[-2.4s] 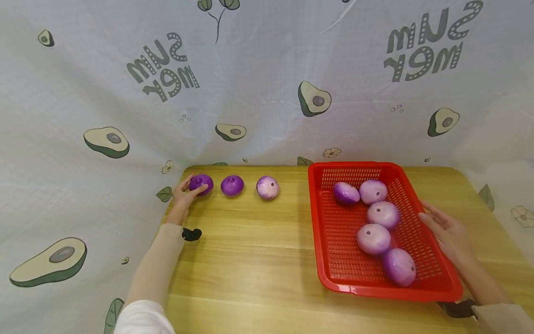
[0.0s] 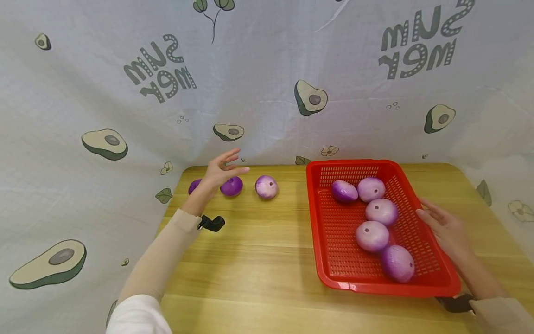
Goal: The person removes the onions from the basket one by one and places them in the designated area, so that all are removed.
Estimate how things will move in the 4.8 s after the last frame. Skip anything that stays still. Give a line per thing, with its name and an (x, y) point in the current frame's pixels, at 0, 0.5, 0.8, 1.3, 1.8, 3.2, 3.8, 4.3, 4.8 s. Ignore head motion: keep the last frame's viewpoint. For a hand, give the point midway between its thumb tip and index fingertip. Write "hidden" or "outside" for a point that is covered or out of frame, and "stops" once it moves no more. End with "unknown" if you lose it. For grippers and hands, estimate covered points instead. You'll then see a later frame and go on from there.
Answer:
left hand: (253, 159) (284, 164) (301, 169) (331, 171) (362, 177) (392, 215) (392, 225) (391, 231) (389, 238)

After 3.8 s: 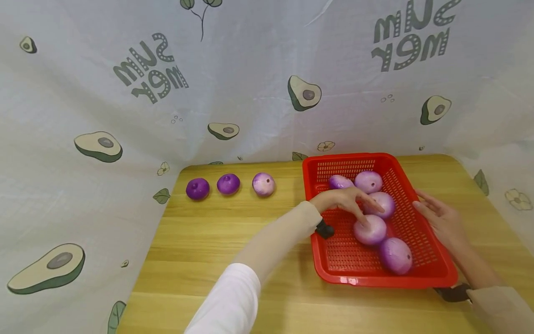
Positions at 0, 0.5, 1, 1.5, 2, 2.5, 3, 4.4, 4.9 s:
pale pink onion: (370, 229) (368, 231) (366, 233) (365, 235) (363, 235) (365, 232) (366, 221) (317, 192) (287, 192)
left hand: (388, 220) (388, 225) (386, 232) (385, 235) (381, 235) (383, 231) (384, 219) (331, 187) (300, 187)

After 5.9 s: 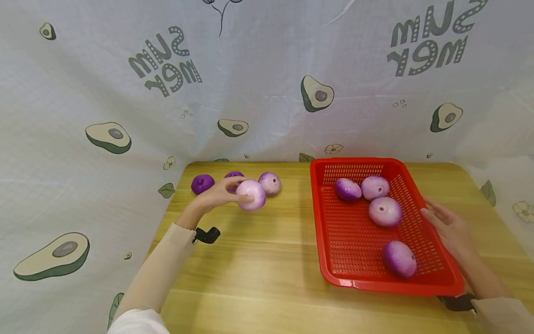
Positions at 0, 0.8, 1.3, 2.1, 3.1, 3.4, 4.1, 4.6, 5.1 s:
pale pink onion: (250, 196) (226, 204) (220, 205) (218, 207) stops
left hand: (261, 191) (236, 200) (228, 200) (226, 201) (222, 203) (221, 200) (224, 189) (246, 179) (281, 178)

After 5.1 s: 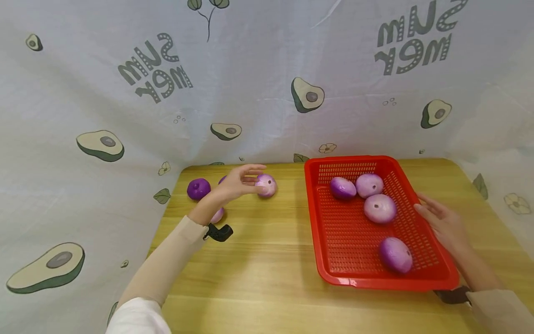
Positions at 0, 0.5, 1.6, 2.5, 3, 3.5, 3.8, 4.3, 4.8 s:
large pink-purple onion: (395, 255) (395, 255) (395, 255) (395, 255) (395, 255) (396, 257) (396, 258) (399, 255) (402, 242)
left hand: (275, 179) (313, 182) (382, 202) (405, 227) (411, 239) (413, 251) (413, 257) (415, 254) (417, 238)

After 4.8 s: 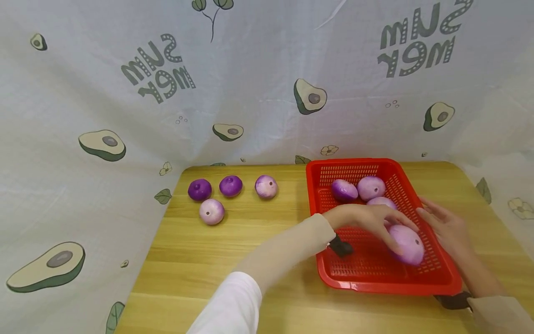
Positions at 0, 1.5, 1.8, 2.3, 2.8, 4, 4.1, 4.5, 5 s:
large pink-purple onion: (405, 245) (316, 189) (295, 190) (272, 194) (264, 202) (259, 211) (259, 212) (261, 212) (264, 209)
left hand: (420, 241) (325, 186) (303, 187) (281, 192) (273, 201) (270, 211) (270, 212) (270, 212) (267, 204)

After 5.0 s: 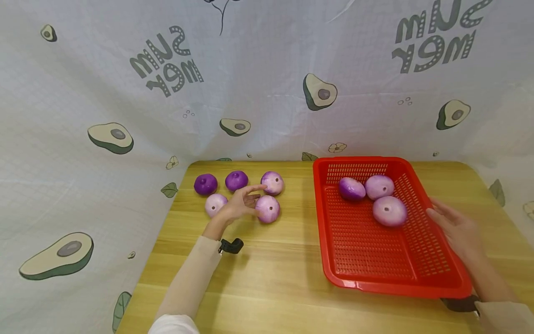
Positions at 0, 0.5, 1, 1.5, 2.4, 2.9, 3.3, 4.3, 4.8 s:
left hand: (273, 201) (285, 187) (316, 170) (350, 165) (373, 179) (371, 181) (370, 186) (374, 190) (379, 185)

